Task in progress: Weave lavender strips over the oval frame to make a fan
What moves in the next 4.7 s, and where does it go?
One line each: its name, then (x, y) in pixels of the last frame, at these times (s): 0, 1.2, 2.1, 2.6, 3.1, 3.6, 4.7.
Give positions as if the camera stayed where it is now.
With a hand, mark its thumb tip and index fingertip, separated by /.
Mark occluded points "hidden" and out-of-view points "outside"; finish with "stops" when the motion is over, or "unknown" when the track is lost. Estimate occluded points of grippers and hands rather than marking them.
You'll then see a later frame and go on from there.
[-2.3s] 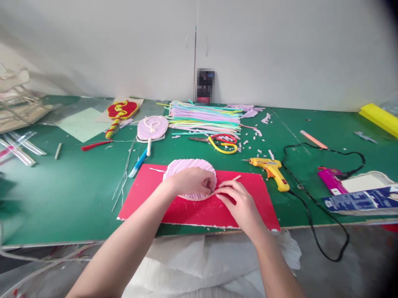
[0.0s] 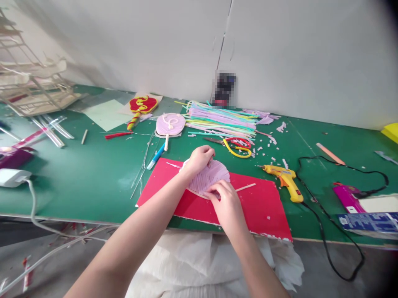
lavender woven oval fan with cream trim: (206, 177) (207, 178) (208, 178) (207, 177) (204, 173) (210, 171) (236, 144)
red rectangular work board: (213, 199) (213, 199) (213, 199) (210, 196) (206, 192) stops
left hand: (213, 152)/(213, 157) (214, 153)/(214, 159) (216, 152)/(215, 157) (214, 153)/(211, 159) (207, 155)/(208, 157) (217, 150)/(218, 152) (225, 152)/(224, 152)
right hand: (207, 192)/(208, 196) (249, 176)/(250, 179) (263, 177)/(261, 183) (244, 203)/(255, 186) (252, 172)/(245, 169) (231, 171)/(230, 171) (263, 165)/(269, 156)

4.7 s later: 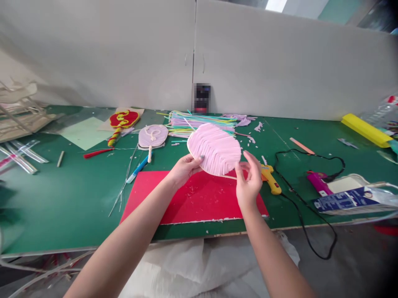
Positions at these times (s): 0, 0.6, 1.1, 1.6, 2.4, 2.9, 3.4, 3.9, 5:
lavender woven oval fan with cream trim: (214, 149) (208, 143) (199, 151) (195, 156) (199, 130) (189, 128) (192, 129) (194, 129) (190, 130)
yellow hot glue gun: (267, 174) (267, 174) (267, 174) (267, 174) (275, 153) (241, 135) (238, 139) (248, 136) (242, 140)
left hand: (205, 158)/(205, 158) (200, 152)/(199, 153) (193, 153)/(192, 151) (187, 155)/(188, 152) (197, 134)/(197, 132) (189, 136)/(189, 135) (191, 136)/(190, 137) (199, 135)/(196, 129) (194, 138)/(194, 140)
right hand: (239, 166)/(243, 156) (234, 162)/(227, 165) (241, 163)/(234, 163) (230, 182)/(225, 175) (268, 158)/(278, 163) (230, 143)/(238, 145) (228, 147)/(237, 147) (234, 144)/(243, 147) (231, 150)/(242, 145)

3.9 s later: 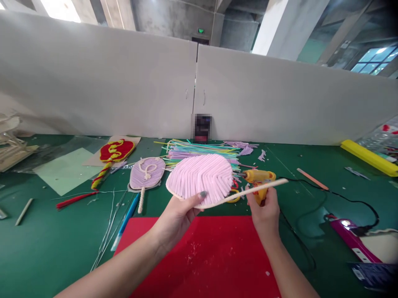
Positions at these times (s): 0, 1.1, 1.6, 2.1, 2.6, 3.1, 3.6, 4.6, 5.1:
yellow hot glue gun: (261, 179) (255, 186) (255, 187) (254, 186) (254, 187) (254, 187) (256, 186) (260, 186) (263, 185)
left hand: (207, 192)/(202, 177) (200, 195)/(200, 197) (199, 194)/(199, 195) (198, 194)/(198, 195) (198, 194)/(198, 193) (198, 194)/(197, 194) (197, 194)/(196, 193) (199, 196)/(198, 197) (200, 196)/(198, 197)
right hand: (246, 190)/(256, 191) (243, 199)/(256, 192) (244, 198)/(253, 193) (246, 198)/(252, 193) (247, 198)/(252, 193) (248, 198)/(251, 195) (249, 197)/(254, 193) (250, 196)/(257, 193) (252, 195)/(259, 197)

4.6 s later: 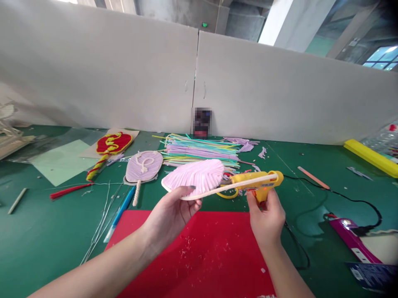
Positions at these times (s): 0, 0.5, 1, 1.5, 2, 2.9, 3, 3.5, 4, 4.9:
lavender woven oval fan with cream trim: (193, 177) (193, 176) (193, 177) (194, 178) (195, 179) (196, 179) (196, 180) (194, 220) (185, 207) (188, 216)
yellow hot glue gun: (259, 181) (262, 181) (263, 180) (265, 180) (264, 179) (266, 177) (266, 176) (255, 185) (256, 196) (256, 196)
left hand: (194, 190)/(193, 190) (195, 190)/(193, 190) (194, 191)/(193, 189) (196, 191)/(192, 190) (196, 193)/(192, 191) (196, 193)/(194, 191) (198, 194)/(196, 192) (197, 241)/(197, 237) (186, 229)/(183, 226) (185, 231)/(184, 233)
right hand: (248, 192)/(255, 190) (250, 191)/(257, 193) (252, 191)/(259, 192) (253, 190)/(260, 193) (253, 190)/(260, 192) (256, 189)/(263, 195) (251, 187)/(262, 193) (251, 195)/(256, 193) (233, 260)/(227, 229) (228, 236)/(228, 234)

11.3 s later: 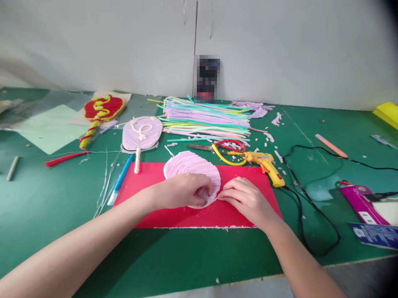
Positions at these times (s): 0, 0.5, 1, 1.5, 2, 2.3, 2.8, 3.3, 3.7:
left hand: (200, 201)/(205, 199) (200, 197)/(207, 199) (202, 197)/(206, 197) (202, 198)/(205, 198) (200, 195)/(208, 197) (208, 196)/(207, 195) stops

